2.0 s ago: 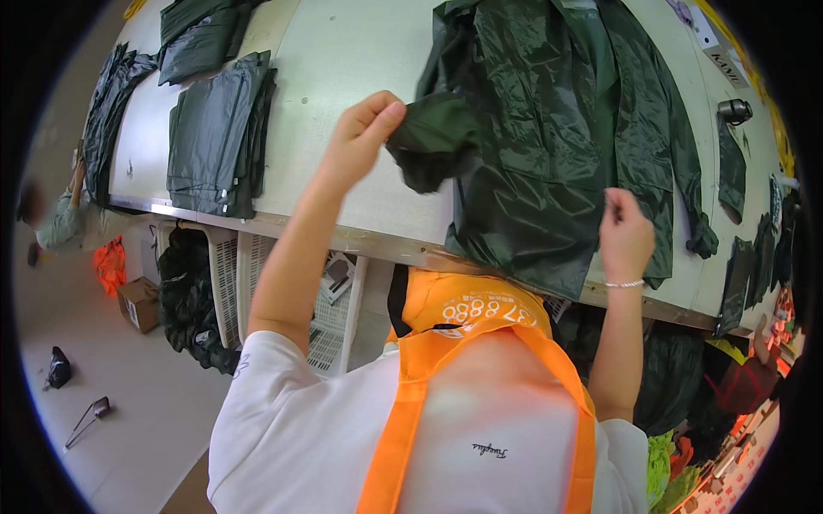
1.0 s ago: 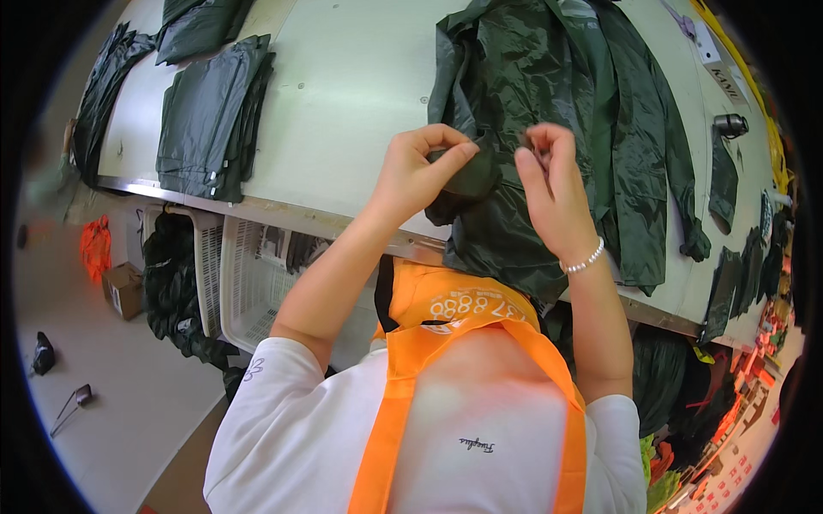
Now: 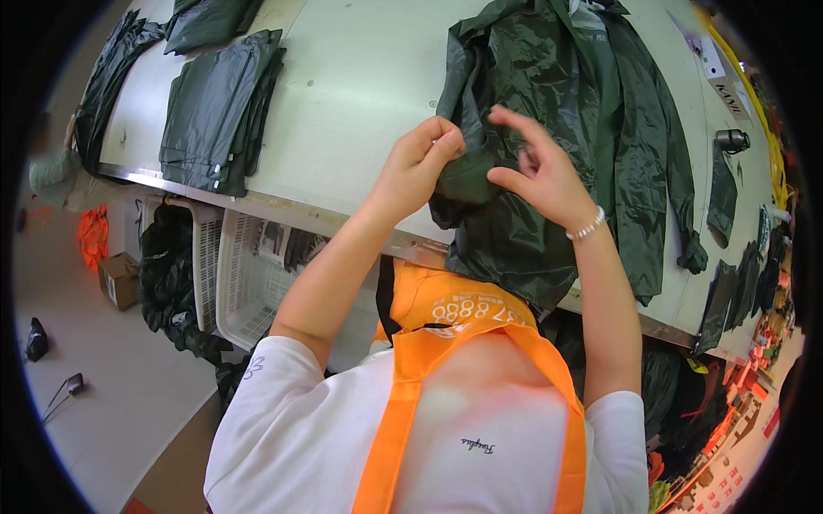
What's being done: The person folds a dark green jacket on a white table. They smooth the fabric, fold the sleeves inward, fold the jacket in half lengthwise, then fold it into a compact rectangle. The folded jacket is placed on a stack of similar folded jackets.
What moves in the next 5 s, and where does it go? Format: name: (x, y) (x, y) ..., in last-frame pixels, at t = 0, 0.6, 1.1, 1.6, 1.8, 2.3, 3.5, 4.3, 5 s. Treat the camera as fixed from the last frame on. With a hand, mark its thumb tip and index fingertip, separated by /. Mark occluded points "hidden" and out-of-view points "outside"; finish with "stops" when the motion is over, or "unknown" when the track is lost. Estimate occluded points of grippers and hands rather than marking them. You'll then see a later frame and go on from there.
dark green jacket: (559, 144) (572, 142) (569, 124) (566, 131) (562, 130) (572, 129) (565, 140) (563, 147) (565, 149)
small metal thread snips: (530, 157) (498, 167) (467, 179) (558, 168) (579, 205) (556, 204) (545, 241) (508, 222) (578, 203)
left hand: (455, 138)/(454, 149) (453, 199)/(430, 106) (403, 80)/(398, 73) (412, 128)/(392, 145) (391, 139)/(387, 144) (458, 162)/(493, 108) (464, 209)/(466, 203) (473, 209)/(472, 201) (523, 174)/(510, 173)
right hand: (492, 175)/(497, 122) (539, 107)/(550, 107) (438, 188)/(454, 171) (541, 160)/(555, 154) (557, 186)/(575, 187) (544, 201)/(556, 184) (531, 243)/(537, 227) (503, 224)/(504, 211) (555, 197)/(567, 182)

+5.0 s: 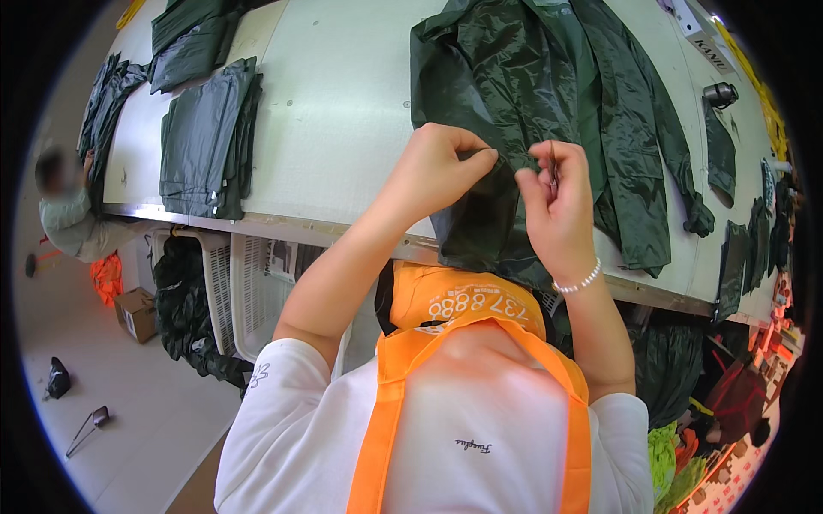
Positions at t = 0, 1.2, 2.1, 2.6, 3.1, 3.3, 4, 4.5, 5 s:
small metal thread snips: (553, 173) (551, 168) (486, 219) (487, 212) (629, 233) (651, 262) (707, 233) (689, 263) (710, 244)
left hand: (494, 155)/(483, 157) (491, 152)/(489, 158) (425, 210)/(430, 199) (437, 209)/(440, 205) (312, 235)/(307, 181) (513, 230)/(523, 188) (629, 241)/(616, 223) (665, 220)/(663, 218) (647, 225)/(644, 201)
right hand: (528, 172)/(538, 154) (525, 162)/(525, 150) (464, 227)/(474, 207) (480, 221)/(488, 208) (623, 237)/(632, 214) (638, 273)/(652, 246) (700, 219)/(700, 219) (678, 256)/(692, 242) (703, 242)/(697, 246)

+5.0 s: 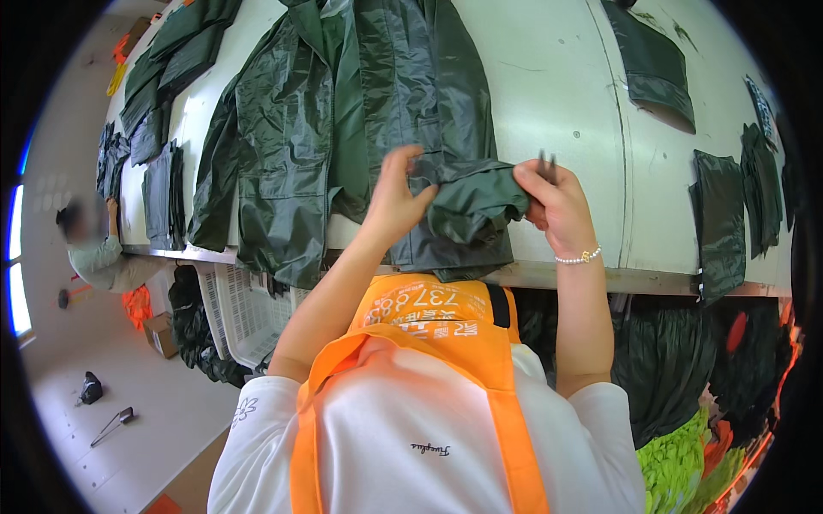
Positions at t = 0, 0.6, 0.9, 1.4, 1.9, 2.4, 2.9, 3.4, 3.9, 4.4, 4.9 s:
small metal thread snips: (547, 170) (524, 164) (532, 187) (512, 185) (510, 187) (510, 192) (505, 195) (505, 196) (508, 176) (506, 196) (554, 210)
left hand: (428, 181)/(423, 153) (439, 168)/(443, 148) (451, 174)/(456, 138) (473, 195)/(460, 182) (466, 196)/(459, 188) (468, 192)/(459, 187) (469, 198)/(462, 190) (468, 200)/(459, 191) (475, 187)/(472, 145) (437, 142)/(435, 124) (413, 176)/(407, 160)
right hand: (518, 171)/(512, 180) (486, 178)/(484, 173) (493, 171)/(495, 157) (482, 168)/(484, 163) (482, 177)/(487, 179) (499, 194)/(504, 189) (491, 199)/(496, 190) (490, 197)/(493, 189) (488, 178)/(495, 166) (481, 181)/(494, 169) (527, 198)/(549, 188)

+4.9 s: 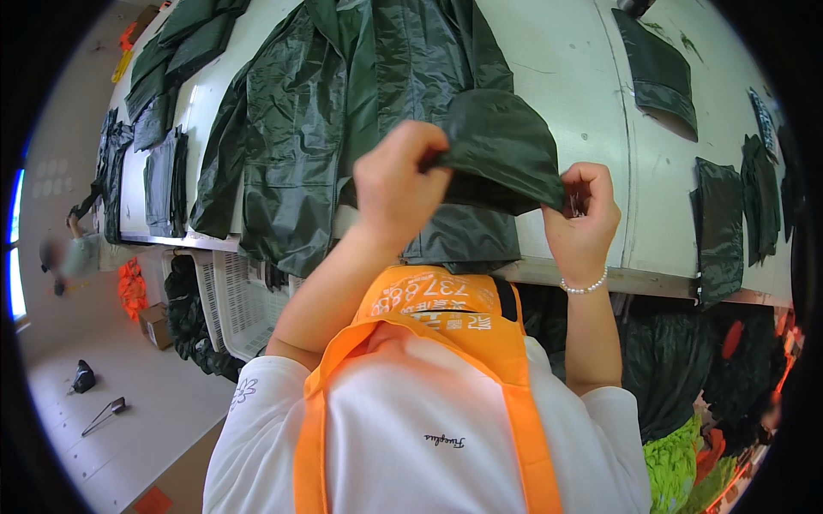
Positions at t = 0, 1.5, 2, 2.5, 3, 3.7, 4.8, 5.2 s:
dark green jacket: (360, 122) (366, 124) (365, 125) (371, 118) (365, 129) (327, 155) (353, 166) (344, 160)
small metal thread snips: (575, 200) (551, 215) (563, 206) (648, 170) (623, 168) hidden hidden hidden
left hand: (437, 162)/(434, 145) (494, 194)/(485, 193) (498, 201)/(488, 199) (320, 200)/(301, 191) (311, 239)/(315, 233) (249, 212)/(256, 211) (290, 228)/(292, 222) (286, 240)/(289, 238)
right hand: (544, 192)/(567, 183) (538, 220)/(546, 201) (538, 202)/(548, 190) (621, 139)/(635, 130) (406, 241)/(412, 221) (441, 184)/(468, 176) (326, 274)/(329, 271) (465, 235)/(470, 227)

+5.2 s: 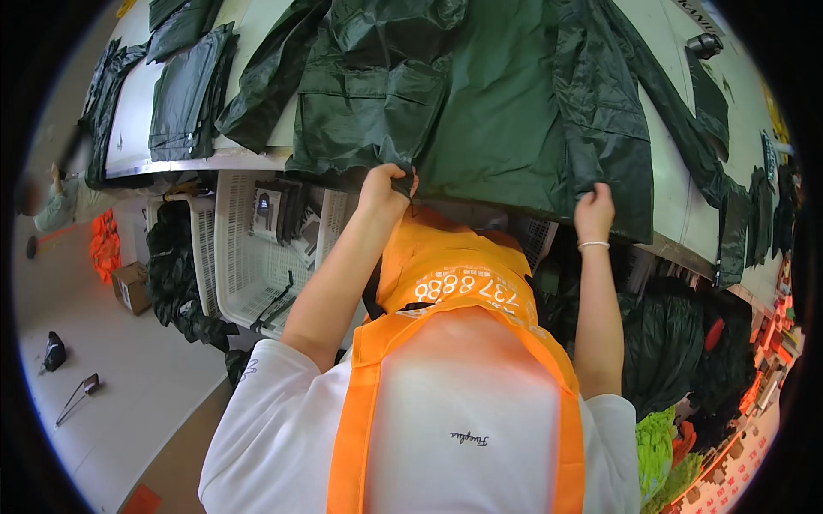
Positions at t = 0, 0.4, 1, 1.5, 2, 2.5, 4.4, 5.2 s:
dark green jacket: (482, 90) (505, 98) (504, 103) (501, 96) (501, 87) (501, 97) (498, 104) (467, 108)
left hand: (398, 161)/(397, 160) (494, 155)/(494, 164) (513, 179)/(513, 183) (520, 185)/(514, 194) (525, 182)/(517, 194) (521, 174)/(518, 183) (501, 203)/(478, 210) (420, 210)/(410, 228)
right hand: (592, 190)/(594, 183) (542, 163)/(534, 168) (519, 161)/(526, 146) (544, 125)/(554, 120) (515, 115)/(526, 125) (525, 201)/(518, 209) (505, 203)/(511, 208) outside

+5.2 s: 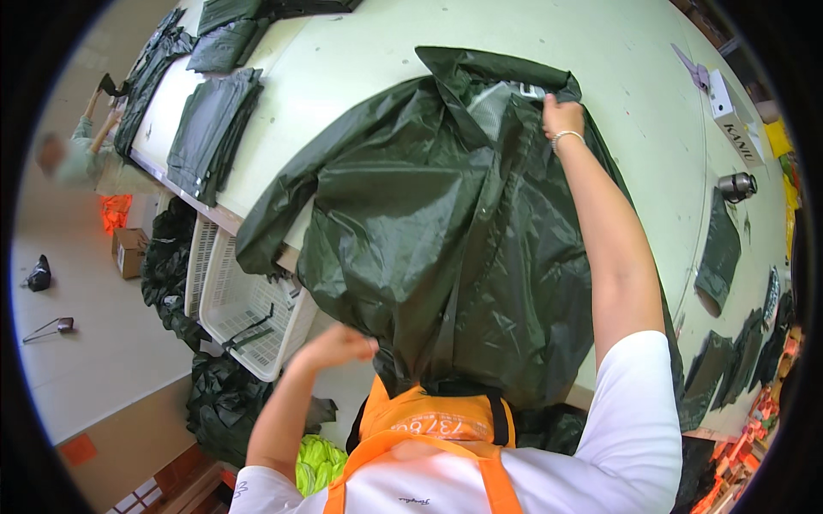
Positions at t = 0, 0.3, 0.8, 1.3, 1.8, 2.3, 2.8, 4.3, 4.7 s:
dark green jacket: (463, 231) (468, 212) (492, 157) (486, 155) (493, 178) (499, 168) (492, 172) (479, 196) (478, 194)
left hand: (373, 346)/(364, 353) (394, 65)/(390, 75) (496, 20)/(500, 27) (500, 112)/(505, 88) (480, 165)/(488, 125) (502, 103)/(479, 96) (525, 98)/(515, 108) (485, 199)/(467, 203) (463, 206)/(462, 184)
right hand: (543, 96)/(555, 111) (578, 82)/(575, 103) (601, 54)/(599, 56) (497, 157)/(513, 160) (513, 162)/(519, 162) (544, 112)/(554, 114) (527, 109)/(530, 109) (478, 210)/(484, 213) (481, 212)/(487, 213)

